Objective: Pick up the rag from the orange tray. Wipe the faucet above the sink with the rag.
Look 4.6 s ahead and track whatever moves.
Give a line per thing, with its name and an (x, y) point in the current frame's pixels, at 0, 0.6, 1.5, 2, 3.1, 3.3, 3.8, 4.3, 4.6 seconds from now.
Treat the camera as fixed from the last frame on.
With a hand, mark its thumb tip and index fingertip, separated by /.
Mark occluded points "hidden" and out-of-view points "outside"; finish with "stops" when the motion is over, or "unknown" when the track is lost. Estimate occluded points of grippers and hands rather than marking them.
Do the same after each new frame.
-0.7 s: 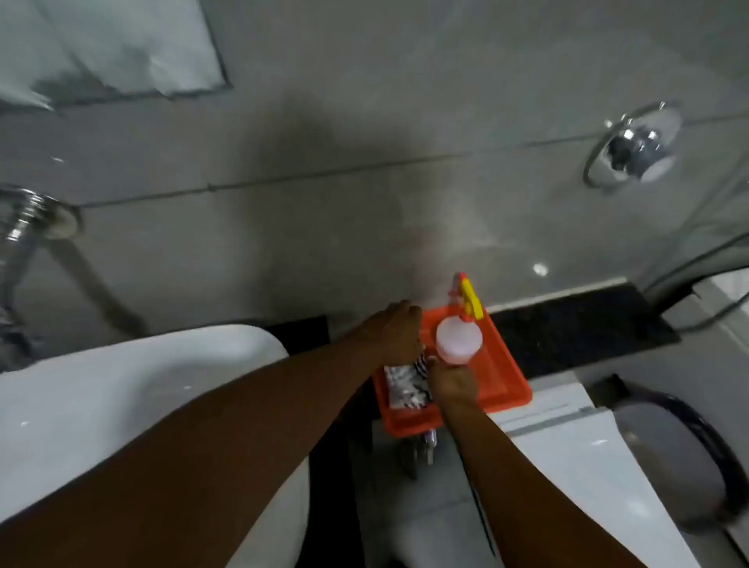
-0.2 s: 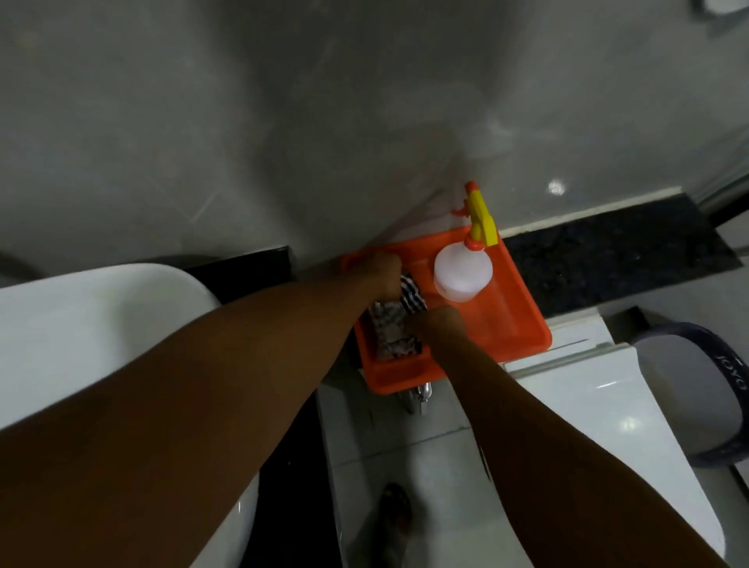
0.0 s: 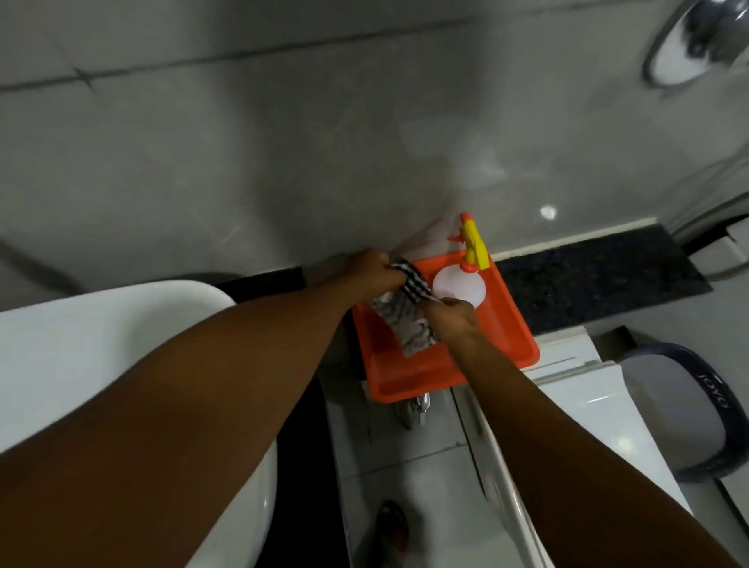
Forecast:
black and white checked rag: (406, 308) (40, 129) outside outside outside outside outside outside outside
left hand: (401, 281)/(393, 284) (3, 91)/outside outside outside outside outside outside outside outside
right hand: (417, 307)/(421, 310) (132, 116)/(82, 101) outside (3, 99)/outside (15, 95)/outside (5, 95)/outside outside outside outside

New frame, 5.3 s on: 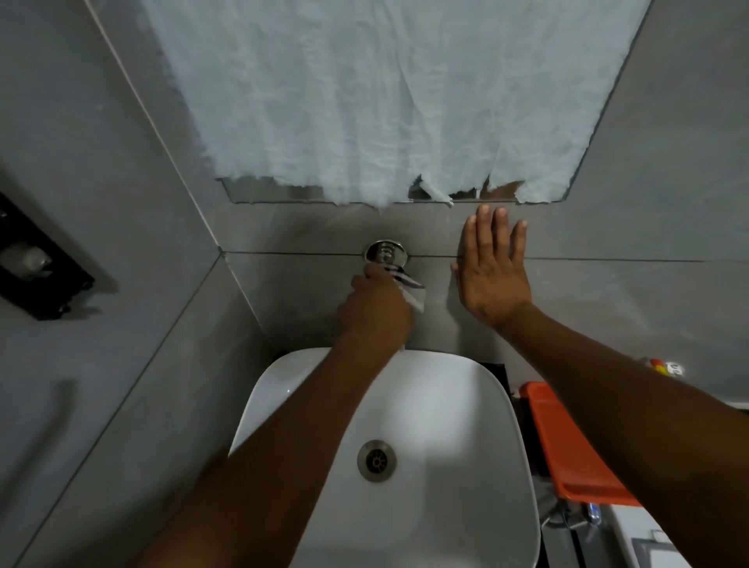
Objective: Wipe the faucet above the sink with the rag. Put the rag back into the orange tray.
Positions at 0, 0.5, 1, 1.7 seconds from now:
black and white checked rag: (406, 286) (401, 389) (570, 401) (585, 428)
left hand: (404, 310)/(371, 274) (387, 372)/(423, 360) (572, 384)/(566, 378) (587, 411)/(574, 401)
right hand: (459, 262)/(474, 216) (408, 357)/(421, 371) (581, 419)/(577, 419) (596, 437)/(595, 435)

